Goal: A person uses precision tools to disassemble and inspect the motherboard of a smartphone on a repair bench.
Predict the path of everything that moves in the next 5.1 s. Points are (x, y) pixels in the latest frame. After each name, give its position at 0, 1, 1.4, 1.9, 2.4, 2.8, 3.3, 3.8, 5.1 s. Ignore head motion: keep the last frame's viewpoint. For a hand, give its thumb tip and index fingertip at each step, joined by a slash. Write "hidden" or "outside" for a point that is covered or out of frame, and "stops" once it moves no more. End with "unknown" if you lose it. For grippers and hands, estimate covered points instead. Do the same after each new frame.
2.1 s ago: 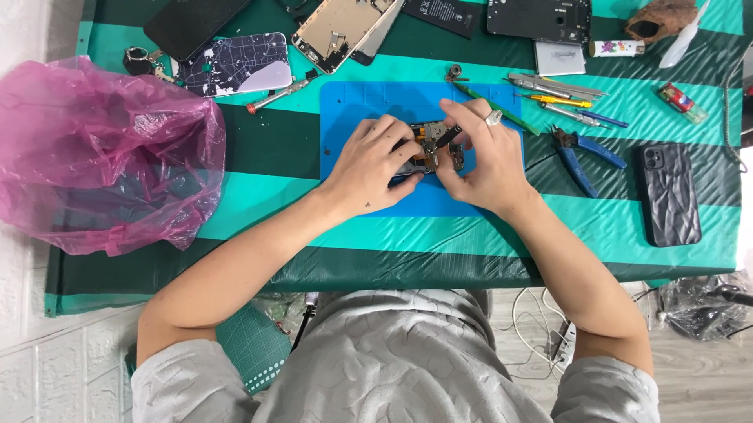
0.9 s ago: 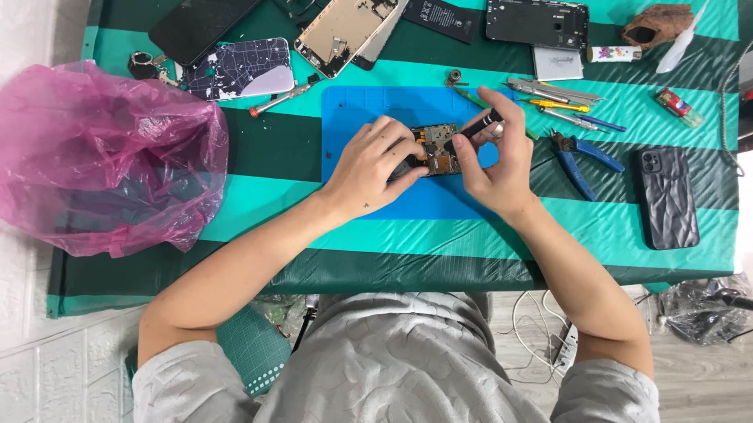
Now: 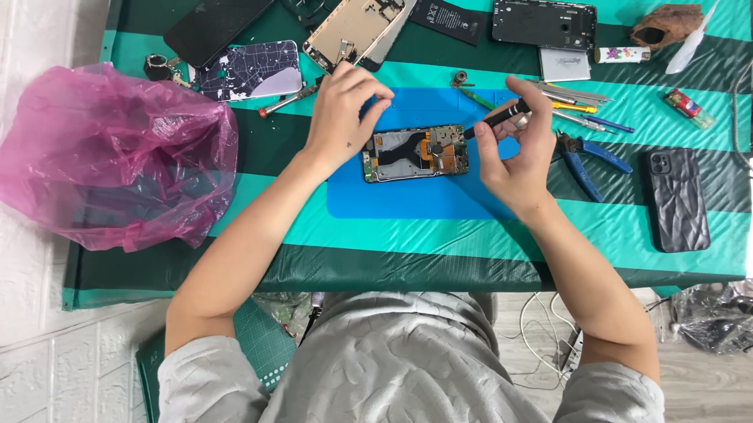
black precision screwdriver: (497, 119) (479, 122) (491, 126) (471, 130) (477, 125) (476, 122) (479, 120) (476, 121) (490, 115)
left hand: (392, 99)/(391, 98) (395, 101)/(400, 98) (433, 167)/(427, 152) (433, 170)/(425, 160) (435, 176)/(429, 155) (436, 175)/(430, 160) (432, 170)/(428, 165) (423, 165)/(420, 162) (426, 171)/(423, 159)
right hand: (481, 121)/(510, 84) (463, 127)/(484, 94) (482, 128)/(495, 95) (460, 135)/(467, 105) (461, 130)/(473, 100) (459, 127)/(469, 98) (464, 125)/(475, 95) (458, 129)/(467, 103) (476, 125)/(486, 92)

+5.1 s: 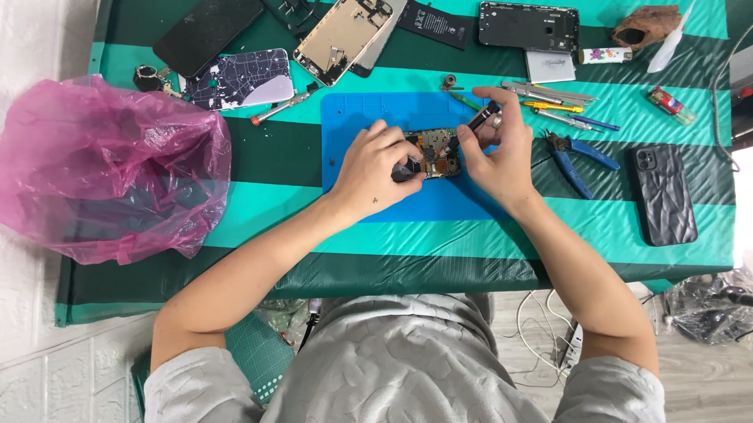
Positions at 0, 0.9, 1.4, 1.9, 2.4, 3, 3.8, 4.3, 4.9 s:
black precision screwdriver: (480, 118) (481, 118) (474, 120) (473, 122) (482, 121) (485, 120) (485, 123) (459, 131) (447, 134)
opened smartphone with exposed motherboard: (412, 155) (412, 156) (412, 156) (414, 154) (409, 156) (409, 156) (413, 165) (416, 176) (416, 177)
left hand: (419, 174)/(415, 162) (422, 164)/(415, 161) (421, 162)/(417, 164) (428, 175)/(418, 165) (401, 144)/(400, 152) (378, 116)/(378, 111) (420, 195)/(426, 137) (423, 205)/(428, 151) (423, 204)/(428, 157)
right hand: (467, 128)/(475, 95) (467, 129)/(478, 92) (460, 131)/(471, 95) (459, 127)/(465, 97) (477, 114)/(486, 93) (474, 116)/(487, 95) (476, 129)/(505, 92) (453, 138)/(463, 99) (433, 140)/(437, 107)

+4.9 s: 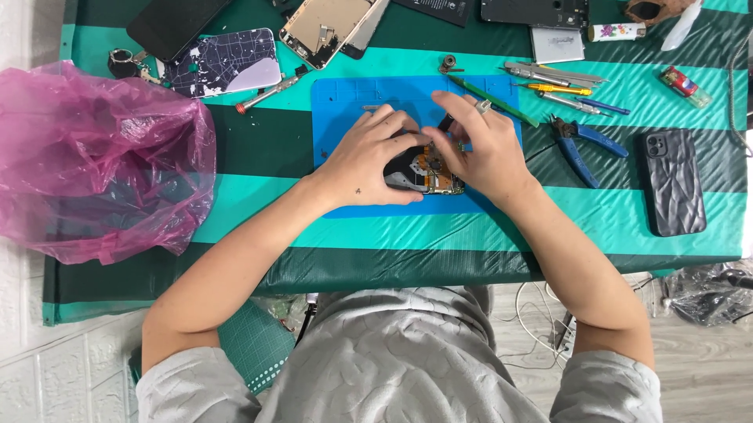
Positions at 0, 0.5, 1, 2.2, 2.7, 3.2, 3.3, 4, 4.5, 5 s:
black precision screwdriver: (446, 122) (454, 125) (450, 120) (449, 119) (453, 119) (449, 123) (454, 118) (449, 123) (470, 110) (464, 112)
right hand: (430, 128)/(435, 93) (436, 121)/(451, 105) (445, 125)/(439, 88) (446, 143)/(440, 80) (445, 122)/(443, 80) (440, 130)/(441, 83) (443, 124)/(444, 80) (439, 132)/(441, 84) (455, 113)/(478, 68) (447, 120)/(467, 76)

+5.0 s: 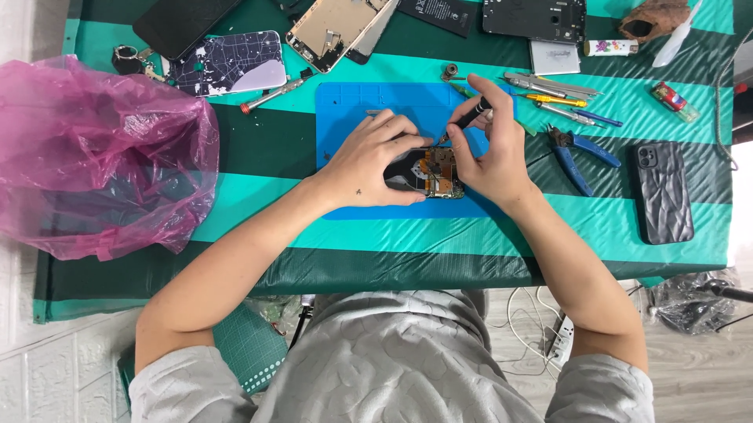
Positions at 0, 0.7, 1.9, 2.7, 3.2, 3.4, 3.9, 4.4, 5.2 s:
black precision screwdriver: (467, 118) (457, 126) (476, 118) (486, 112) (481, 114) (482, 114) (476, 127) (468, 123) (470, 116)
left hand: (424, 199)/(430, 143) (421, 197)/(425, 150) (428, 162)/(431, 144) (389, 97)/(385, 93) (387, 93)/(388, 87) (383, 87)/(386, 85) (434, 195)/(438, 149) (428, 176)/(426, 160) (428, 164)/(434, 149)
right hand: (450, 124)/(472, 82) (441, 131)/(453, 90) (456, 125)/(486, 81) (474, 111)/(512, 69) (465, 116)/(503, 72) (467, 117)/(501, 73) (456, 131)/(468, 94) (445, 125)/(469, 90) (455, 113)/(471, 82)

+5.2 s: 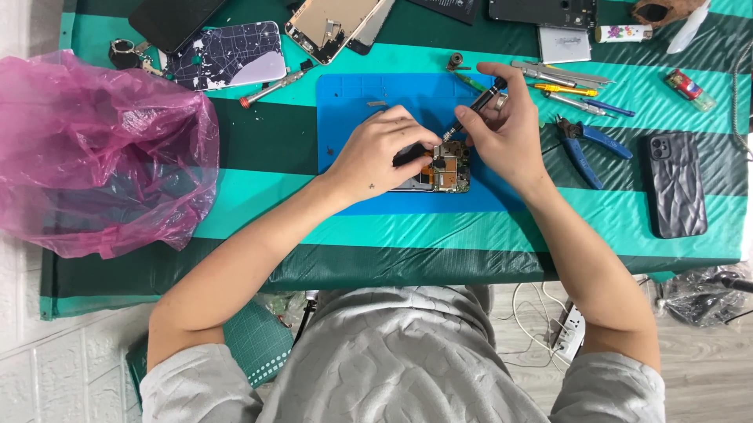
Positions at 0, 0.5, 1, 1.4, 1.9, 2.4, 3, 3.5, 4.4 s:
black precision screwdriver: (475, 108) (477, 107) (490, 100) (491, 99) (500, 108) (482, 118) (465, 171) (460, 168) (470, 161)
small silver connector cover plate: (438, 150) (439, 152) (401, 128) (372, 110) stops
left hand: (431, 159)/(437, 143) (438, 154)/(439, 150) (391, 108)/(397, 102) (376, 104)/(376, 94) (425, 163)/(434, 152) (446, 173)/(438, 167) (406, 135)/(405, 148) (412, 136)/(411, 147) (429, 154)/(422, 156)
right hand: (459, 106)/(476, 73) (461, 107)/(477, 72) (476, 97)/(496, 63) (476, 97)/(499, 62) (486, 116)/(485, 74) (492, 137)/(456, 96) (447, 167)/(444, 157) (444, 158)/(446, 153) (438, 154)/(433, 148)

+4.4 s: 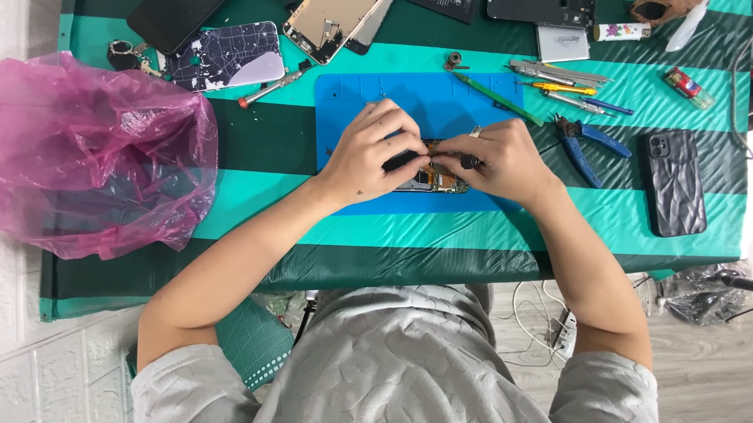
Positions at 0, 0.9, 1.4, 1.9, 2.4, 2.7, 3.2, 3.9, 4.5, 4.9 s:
black precision screwdriver: (468, 161) (472, 146) (467, 151) (468, 145) (468, 147) (467, 148) (466, 148) (464, 155) stops
small black camera module: (429, 159) (399, 115) stops
orange flex cable: (425, 160) (425, 160) (425, 160) (428, 160) (428, 158) (420, 150) (406, 136) (383, 115) stops
left hand: (427, 154)/(420, 156) (399, 112)/(391, 115) (407, 120)/(392, 120) (427, 150)/(421, 158) (431, 148)/(428, 153) (421, 126)/(423, 129) (376, 108)/(389, 105) (423, 152)/(420, 155) (425, 162)/(414, 165) (426, 160)/(418, 160)
right hand: (436, 154)/(431, 148) (442, 141)/(443, 135) (444, 147)/(441, 144) (450, 145)/(448, 138) (453, 146)/(447, 138) (450, 146)/(447, 140) (442, 151)/(447, 142) (449, 154)/(442, 147) stops

